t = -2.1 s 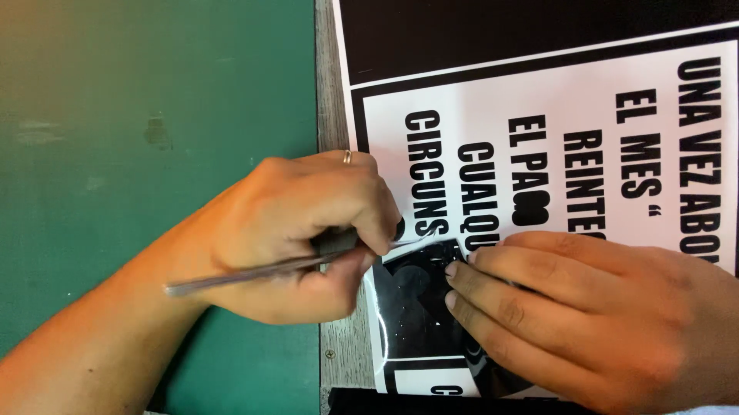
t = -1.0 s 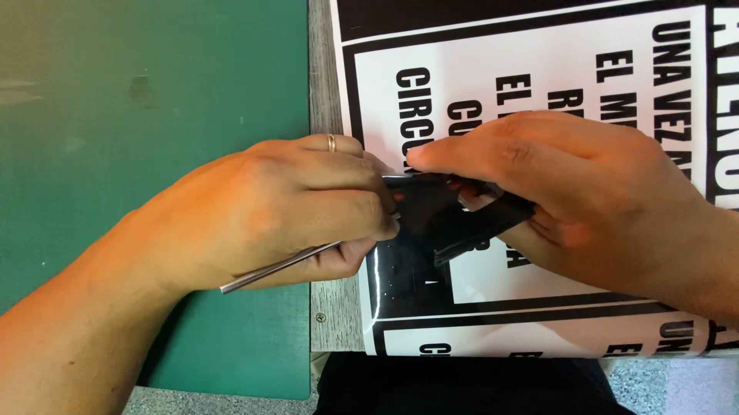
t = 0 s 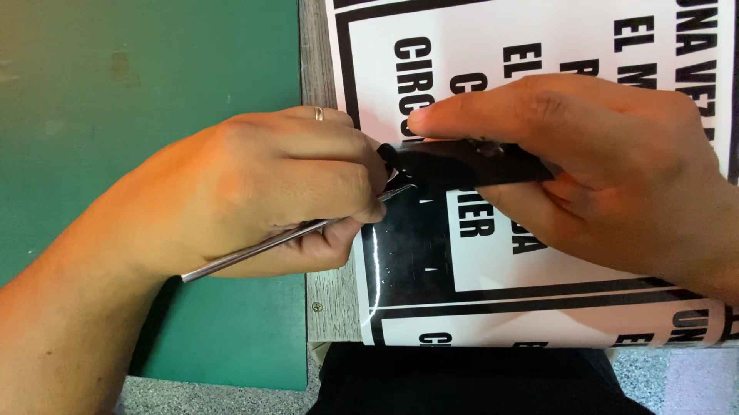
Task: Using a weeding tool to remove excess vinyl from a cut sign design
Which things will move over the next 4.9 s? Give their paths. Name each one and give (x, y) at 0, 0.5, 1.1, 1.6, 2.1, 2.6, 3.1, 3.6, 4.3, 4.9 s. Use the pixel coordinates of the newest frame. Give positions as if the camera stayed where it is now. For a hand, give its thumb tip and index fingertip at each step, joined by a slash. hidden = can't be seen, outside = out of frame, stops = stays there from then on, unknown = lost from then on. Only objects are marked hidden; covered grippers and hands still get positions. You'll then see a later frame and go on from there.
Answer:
metal weeding hook tool: (300, 232) (280, 247) (284, 241) (284, 242) (269, 241) (278, 196) (286, 204) (276, 194) (292, 196) (275, 199)
black excess vinyl strip: (462, 165) (447, 171) (454, 183) (473, 175) (428, 211) (416, 256) (413, 260) (412, 258) (414, 253) (416, 259)
left hand: (356, 202)/(366, 221) (317, 218)/(318, 244) (313, 204)/(313, 236) (313, 203)/(313, 235) (321, 220)/(315, 242) (323, 188)/(344, 193) (341, 176)/(359, 190) (331, 174)/(352, 183) (351, 177)/(364, 184) (321, 177)/(345, 192)
right hand: (470, 150)/(431, 122) (471, 162)/(438, 142) (456, 178)/(435, 159) (457, 200)/(466, 164) (464, 212)/(459, 199) (441, 328)/(435, 250) (462, 277)/(425, 236) (465, 303)/(426, 240) (472, 257)/(429, 237) (472, 270)/(431, 243)

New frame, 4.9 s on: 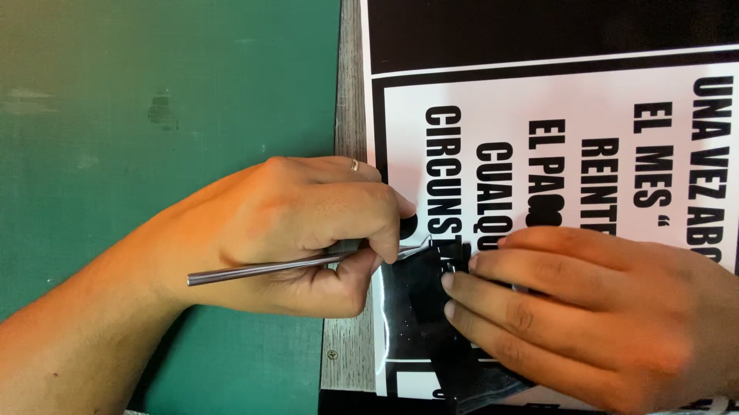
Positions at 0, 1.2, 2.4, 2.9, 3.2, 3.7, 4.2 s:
metal weeding hook tool: (309, 263) (310, 262) (343, 271) (334, 264) (328, 255) (331, 257) (324, 245)
black excess vinyl strip: (441, 325) (477, 333) (444, 354) (544, 202) (523, 207) (535, 202) (518, 189)
left hand: (354, 240)/(380, 261) (349, 244)/(375, 267) (397, 269)/(408, 277) (396, 263)/(405, 277) (392, 257)/(401, 272) (394, 253)/(405, 272) (374, 242)/(397, 260)
right hand: (498, 345)/(455, 308) (508, 362)/(493, 313) (495, 396)/(454, 345) (554, 205)/(534, 191) (512, 249)/(508, 199) (529, 223)/(515, 228) (507, 210)/(492, 163)

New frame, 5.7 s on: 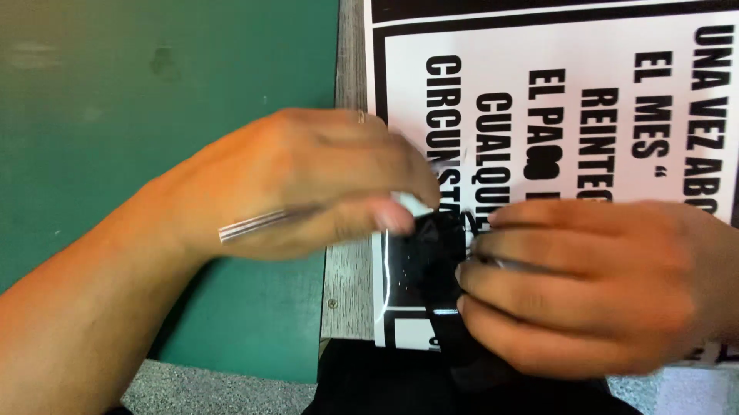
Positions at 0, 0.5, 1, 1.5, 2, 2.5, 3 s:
metal weeding hook tool: (303, 211) (276, 327) (346, 257) (346, 240) (347, 238) (340, 255) (315, 285)
black excess vinyl strip: (448, 294) (495, 133) (493, 163) (453, 201) (429, 129) (429, 132) (428, 137)
left hand: (401, 227)/(431, 200) (360, 329)/(345, 322) (392, 243)/(396, 249) (392, 235)/(399, 241) (393, 229)/(404, 237) (375, 227)/(391, 247) (355, 253)/(362, 278)
right hand: (495, 332)/(471, 306) (482, 203)/(482, 154) (485, 201)/(491, 154) (462, 200)/(460, 176) (467, 211)/(485, 122) (476, 223)/(478, 61) (478, 222)/(475, 70)

